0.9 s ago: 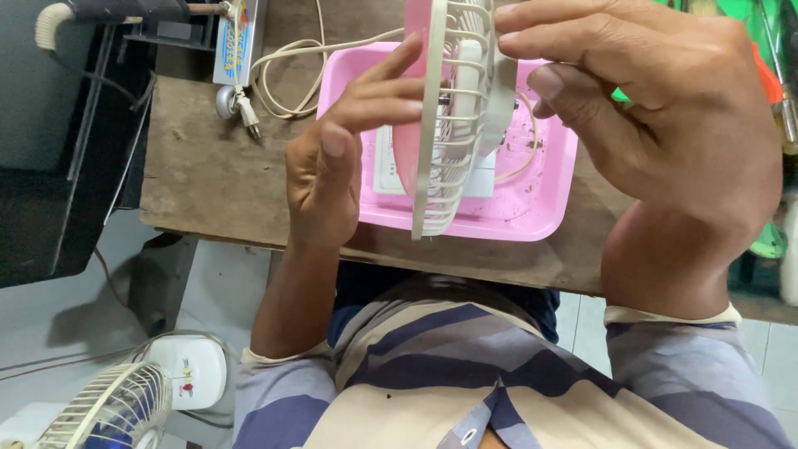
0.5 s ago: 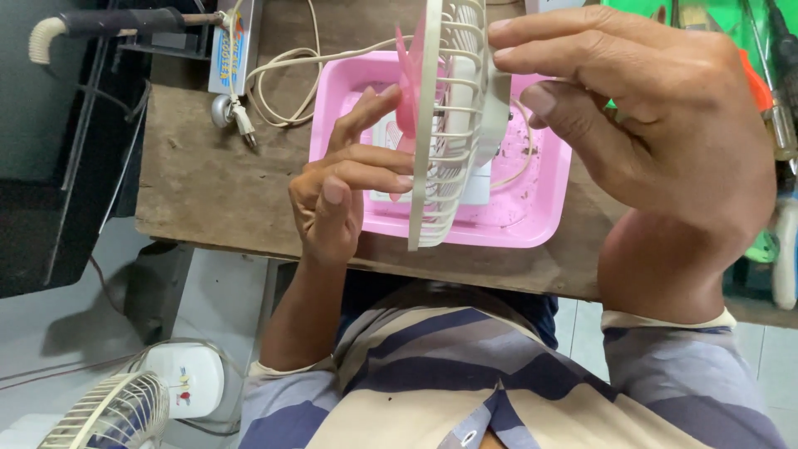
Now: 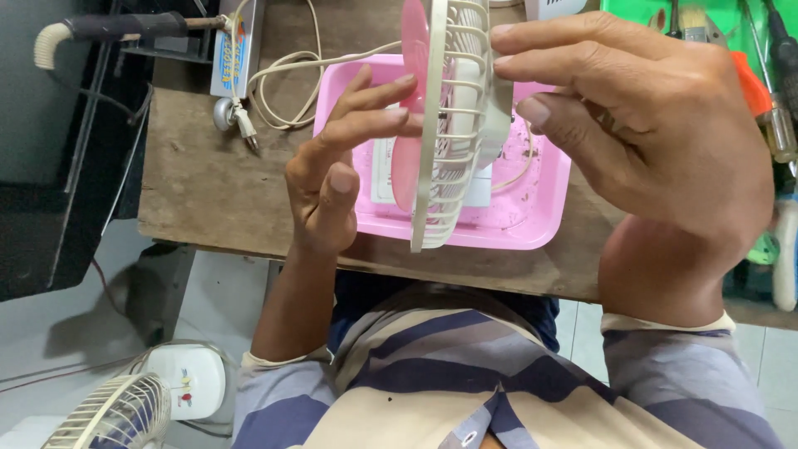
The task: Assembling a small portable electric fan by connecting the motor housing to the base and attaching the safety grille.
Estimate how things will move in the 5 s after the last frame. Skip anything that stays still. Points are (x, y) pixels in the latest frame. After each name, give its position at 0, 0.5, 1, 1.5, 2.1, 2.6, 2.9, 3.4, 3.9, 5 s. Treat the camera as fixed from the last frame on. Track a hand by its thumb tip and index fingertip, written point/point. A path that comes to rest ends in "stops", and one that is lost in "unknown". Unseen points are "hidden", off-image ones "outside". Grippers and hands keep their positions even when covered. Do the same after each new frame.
left hand: (346, 172)/(401, 124) (343, 123)/(370, 64) (337, 210)/(359, 139) (368, 127)/(370, 55) (339, 202)/(344, 124) (361, 123)/(360, 64) (350, 160)/(354, 109) (362, 136)/(347, 64) (363, 163)/(359, 107) (373, 126)/(362, 66)

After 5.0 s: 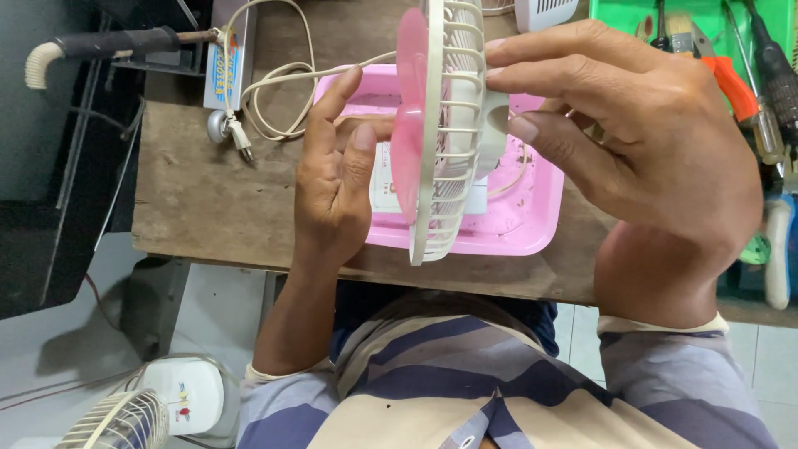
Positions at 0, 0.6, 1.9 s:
left hand: (367, 133)/(354, 74) (377, 124)/(374, 76) (381, 157)/(434, 84)
right hand: (515, 113)/(494, 85) (512, 114)/(494, 75) (483, 265)/(507, 113)

